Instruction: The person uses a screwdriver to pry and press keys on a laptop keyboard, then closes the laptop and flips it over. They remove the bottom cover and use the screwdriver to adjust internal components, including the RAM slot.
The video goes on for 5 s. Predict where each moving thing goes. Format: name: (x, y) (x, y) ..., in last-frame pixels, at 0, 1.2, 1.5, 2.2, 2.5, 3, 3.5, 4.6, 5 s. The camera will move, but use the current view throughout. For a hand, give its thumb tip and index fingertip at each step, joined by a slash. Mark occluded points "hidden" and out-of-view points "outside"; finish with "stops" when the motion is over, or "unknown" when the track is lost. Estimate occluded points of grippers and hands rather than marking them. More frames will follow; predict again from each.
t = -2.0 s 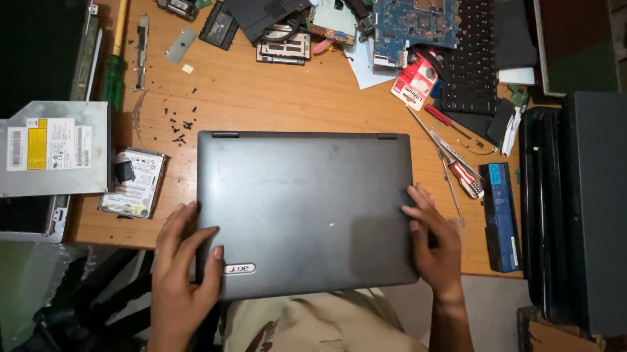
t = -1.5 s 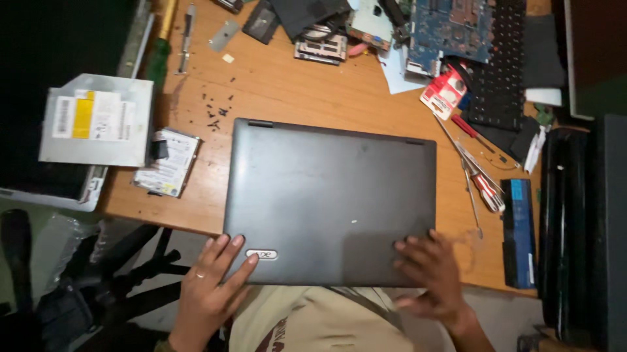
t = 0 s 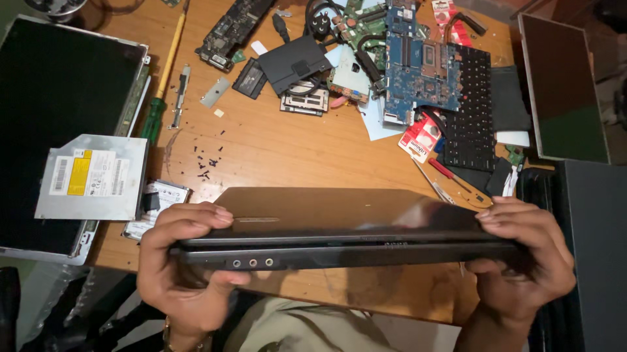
dark gray Acer laptop: (351, 235) (320, 244) (349, 236) (352, 226) (333, 245) (327, 258) (322, 251) stops
left hand: (252, 271)/(204, 231) (243, 284)/(215, 226) (249, 290)/(213, 223) (227, 218)/(227, 206) (248, 203)/(237, 222) (252, 214)/(233, 236) (243, 222)/(219, 253) (243, 226)/(228, 251) (242, 226)/(232, 246)
right hand: (466, 261)/(491, 224) (406, 256)/(419, 226) (429, 249)/(448, 215) (488, 210)/(473, 196) (436, 221)/(431, 201) (416, 225)/(422, 213) (407, 222)/(414, 207) (418, 236)/(417, 229) (418, 237)/(417, 232)

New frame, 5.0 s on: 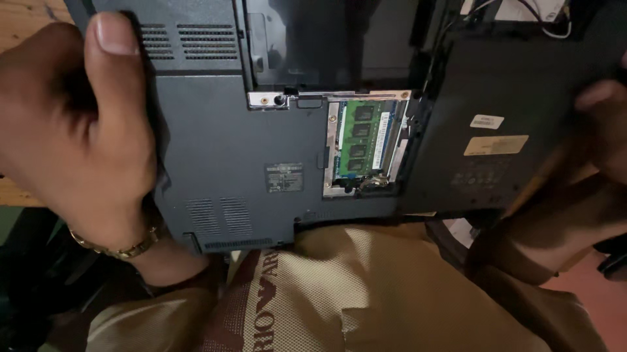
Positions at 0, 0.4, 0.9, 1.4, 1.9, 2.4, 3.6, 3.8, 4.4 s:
dark gray Acer laptop: (353, 108) (350, 98) (364, 95) (371, 119) stops
left hand: (107, 48)/(125, 92) (66, 63)/(106, 64) (28, 18)/(49, 69) outside outside outside outside outside outside
right hand: (605, 82)/(601, 58) (600, 80)/(592, 61) (613, 101)/(595, 88) (610, 107)/(587, 99) (619, 92)/(594, 92) (622, 88)/(599, 121) (612, 78)/(600, 108) (616, 74)/(597, 115) (606, 88)/(586, 124)

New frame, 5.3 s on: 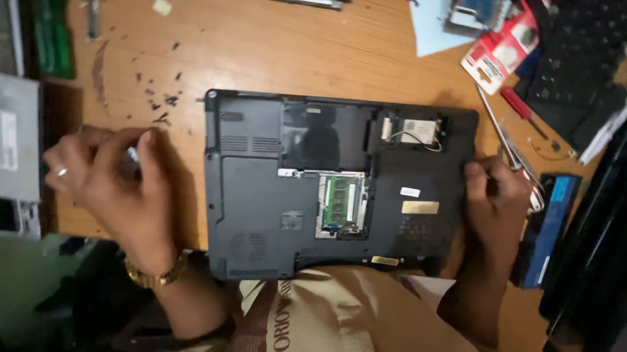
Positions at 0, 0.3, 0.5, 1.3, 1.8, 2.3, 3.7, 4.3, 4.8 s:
silver optical drive with yellow label: (15, 140) (15, 140) (15, 140) (15, 140) (15, 140) (15, 140) (15, 140) outside (384, 203)
left hand: (151, 152)/(147, 151) (157, 152)/(150, 154) (157, 151)/(152, 149) (158, 146)/(152, 144) (158, 145)/(148, 144) (138, 159)/(118, 156) (91, 133)/outside outside (329, 270)/(340, 243)
right hand: (471, 167)/(473, 174) (470, 167)/(473, 172) (466, 167)/(470, 172) (468, 169)/(471, 172) (473, 164)/(500, 149) (468, 153)/(486, 141) (472, 136)/(481, 127) (481, 144)/(489, 140) (540, 227)/(539, 205)

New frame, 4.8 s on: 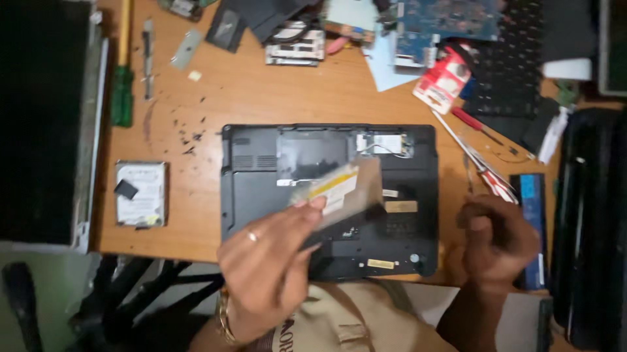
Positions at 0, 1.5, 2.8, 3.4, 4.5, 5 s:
dark gray Acer laptop: (329, 200) (329, 200) (318, 205) (317, 207) (323, 204) (325, 206)
silver optical drive with yellow label: (338, 192) (473, 208) (461, 191) (456, 193) (457, 197) (500, 196)
left hand: (294, 230)/(298, 204) (234, 202)/(223, 184) (254, 200)/(231, 167) (253, 201)/(231, 166) (257, 196)/(238, 162) (255, 203)/(231, 170)
right hand: (474, 211)/(473, 197) (488, 208)/(493, 186) (479, 178)/(495, 170) (480, 201)/(497, 174) (485, 207)/(499, 179) (537, 207)/(550, 184)

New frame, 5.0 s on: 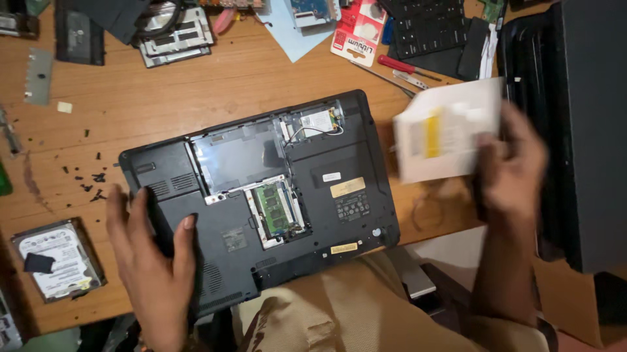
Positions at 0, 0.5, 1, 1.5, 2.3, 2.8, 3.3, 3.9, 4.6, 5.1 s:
dark gray Acer laptop: (266, 200) (259, 214) (259, 214) (267, 203) (258, 198) (253, 195) (256, 193) (257, 194) (262, 197) (266, 200)
silver optical drive with yellow label: (449, 131) (355, 239) (440, 159) (431, 152) (423, 144) (421, 148) (421, 150) (411, 152) (386, 158) hidden
left hand: (185, 224)/(141, 198) (303, 261)/(315, 215) (242, 268)/(204, 218) (153, 242)/(118, 217) (172, 226)/(138, 201) (169, 223)/(137, 199) (166, 223)/(133, 197) (168, 226)/(139, 200) stops
right hand: (488, 131)/(497, 102) (445, 261)/(431, 248) (455, 177)/(476, 122) (452, 153)/(463, 116) (442, 149)/(458, 107) (438, 164)/(457, 110) (435, 166)/(452, 114) (423, 170)/(434, 117) (358, 193)/(405, 137) (362, 195)/(414, 141)

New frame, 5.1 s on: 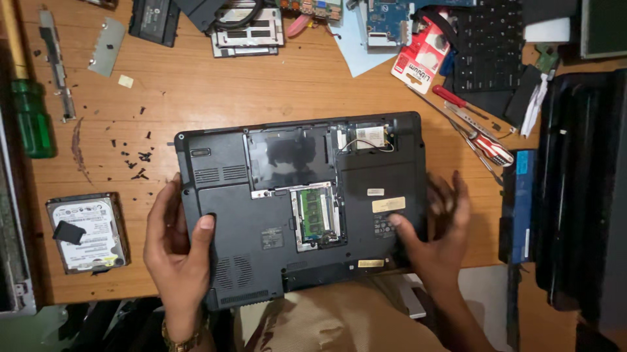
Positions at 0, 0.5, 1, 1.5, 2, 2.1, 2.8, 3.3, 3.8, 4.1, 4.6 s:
dark gray Acer laptop: (306, 207) (303, 209) (289, 215) stops
screwdriver with stars-and-stripes handle: (472, 135) (472, 135) (472, 135) (472, 135) (458, 133) (458, 132) (450, 202) (391, 208) (422, 204) (408, 192) (404, 187)
small black screw: hidden hidden hidden hidden hidden hidden hidden (242, 260) (250, 250) (242, 225) (251, 218)
left hand: (206, 217)/(172, 186) (206, 220)/(175, 187) (105, 230)/(80, 225) (111, 190)/(109, 183) (89, 227)/(81, 225) (81, 233)/(74, 230) (198, 262)/(200, 257) (227, 263)/(232, 257) (234, 250)/(243, 246) (227, 225)/(244, 227) (233, 213)/(241, 211)
right hand: (394, 216)/(456, 174) (446, 209)/(450, 172) (432, 161)/(429, 160) (430, 155)/(427, 155) (467, 150)/(477, 140) (471, 149)/(480, 140) (486, 212)/(502, 179) (424, 217)/(463, 169) (459, 207)/(520, 154) (440, 208)/(501, 166) (443, 202)/(492, 153)

